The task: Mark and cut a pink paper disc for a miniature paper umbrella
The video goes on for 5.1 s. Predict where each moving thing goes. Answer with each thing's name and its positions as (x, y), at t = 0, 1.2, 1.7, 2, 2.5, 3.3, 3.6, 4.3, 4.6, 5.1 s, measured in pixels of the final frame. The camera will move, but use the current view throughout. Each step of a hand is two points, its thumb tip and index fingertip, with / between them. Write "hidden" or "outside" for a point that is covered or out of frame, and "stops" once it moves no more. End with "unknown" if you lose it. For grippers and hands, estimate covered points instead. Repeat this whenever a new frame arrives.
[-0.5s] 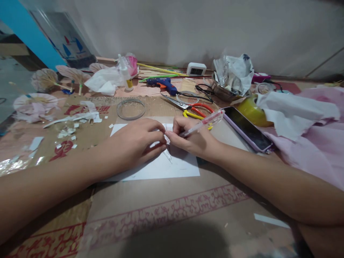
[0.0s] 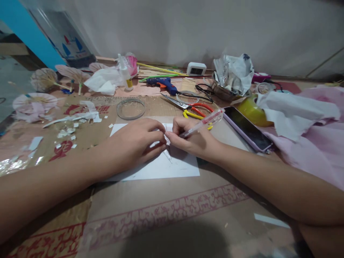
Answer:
clear pen with red ink: (201, 124) (201, 124) (200, 124) (200, 124) (200, 123) (199, 123) (200, 123) (211, 118) (213, 124) (206, 130)
clear plastic triangle ruler: (166, 152) (166, 152) (166, 153) (166, 153) (167, 153) (167, 151) (167, 151) (152, 133) (151, 135) (149, 137)
left hand: (165, 146)/(163, 145) (165, 146)/(162, 148) (165, 146)/(163, 148) (166, 146)/(161, 151) (166, 148)/(164, 149) (166, 147)/(164, 149) (166, 147)/(164, 148) (158, 136)/(153, 132) (157, 141)/(147, 138) (162, 141)/(156, 139)
right hand: (165, 136)/(177, 139) (164, 135)/(176, 138) (164, 139)/(177, 142) (164, 138)/(177, 141) (164, 140)/(178, 143) (165, 142)/(178, 145) (165, 141)/(178, 144) (170, 118)/(175, 122) (180, 109)/(171, 115) (177, 109)/(174, 114)

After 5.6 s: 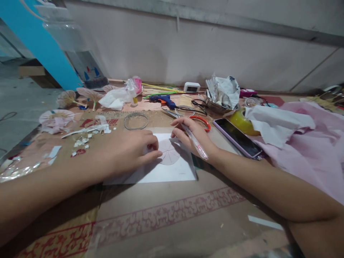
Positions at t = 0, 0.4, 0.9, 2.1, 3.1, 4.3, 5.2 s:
clear pen with red ink: (193, 140) (179, 149) (181, 146) (183, 149) (186, 149) (184, 163) (188, 158)
clear plastic triangle ruler: (144, 155) (137, 162) (148, 162) (154, 162) (153, 158) (162, 152) (159, 144)
pink paper disc with radial lines: (168, 152) (165, 152) (165, 151) (167, 150) (166, 142) stops
left hand: (159, 153)/(153, 153) (129, 163)/(141, 150) (143, 163)/(147, 144) (147, 164)/(148, 151) (144, 166)/(146, 152) (158, 148)/(158, 149) (147, 137)/(163, 131)
right hand: (173, 130)/(173, 127) (171, 142)/(169, 136) (171, 136)/(175, 133) (174, 140)/(177, 135) (171, 135)/(174, 136) (167, 154)/(175, 152) (169, 143)/(177, 140)

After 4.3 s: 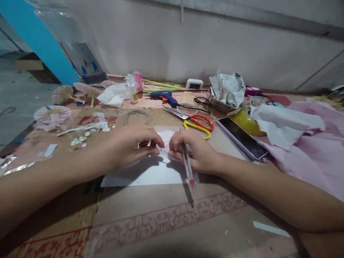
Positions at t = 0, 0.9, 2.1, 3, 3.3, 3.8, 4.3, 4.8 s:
clear pen with red ink: (187, 165) (191, 160) (186, 155) (182, 155) (194, 154) (194, 156) stops
clear plastic triangle ruler: (163, 153) (160, 144) (160, 153) stops
left hand: (159, 148)/(159, 150) (148, 137)/(165, 130) (155, 139)/(163, 137) (153, 139)/(155, 140) (153, 140)/(160, 141) (154, 141)/(159, 141) (159, 149)/(162, 146) (157, 144)/(163, 144)
right hand: (168, 155)/(177, 153) (170, 143)/(179, 140) (172, 139)/(177, 138) (174, 140)/(177, 137) (171, 136)/(173, 140) stops

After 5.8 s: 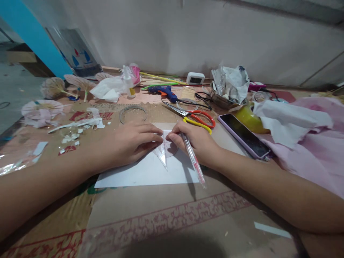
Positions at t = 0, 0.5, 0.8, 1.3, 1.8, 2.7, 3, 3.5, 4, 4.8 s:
clear pen with red ink: (193, 158) (193, 159) (196, 159) (181, 151) (181, 152) (196, 152) (196, 153) (195, 154) (195, 154) (197, 159)
right hand: (169, 136)/(172, 140) (169, 136)/(172, 140) (171, 136)/(173, 142) (177, 141)/(174, 139) (174, 135)/(177, 135) (172, 131)/(176, 137) (171, 131)/(175, 137) (172, 132)/(175, 137) stops

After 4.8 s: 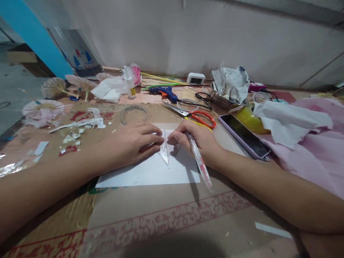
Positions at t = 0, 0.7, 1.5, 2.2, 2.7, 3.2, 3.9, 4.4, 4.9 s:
clear pen with red ink: (198, 159) (201, 157) (207, 141) (211, 139) (200, 129) (195, 131) (195, 131) (194, 129) (192, 126)
right hand: (172, 135)/(175, 139) (171, 134)/(175, 141) (176, 126)/(173, 121) (179, 126)/(181, 124) (173, 135)/(176, 139) (170, 135)/(175, 138) (171, 137)/(176, 139) (175, 129)/(174, 128) (171, 130)/(174, 133)

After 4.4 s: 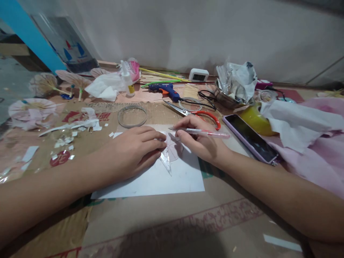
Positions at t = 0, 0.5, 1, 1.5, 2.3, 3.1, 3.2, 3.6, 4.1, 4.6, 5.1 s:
clear pen with red ink: (199, 133) (196, 130) (196, 131) (198, 131) (196, 128) (207, 130) (204, 135) (200, 137) (201, 138) (201, 141) (202, 142)
right hand: (177, 133)/(177, 131) (173, 133)/(176, 137) (173, 135)/(177, 138) (174, 136)/(177, 140) (173, 131)/(175, 134) (179, 134)/(181, 139) (178, 139)/(179, 144) (175, 143)/(177, 147) (175, 144)/(178, 148) (176, 147)/(178, 150) (176, 147)/(179, 152)

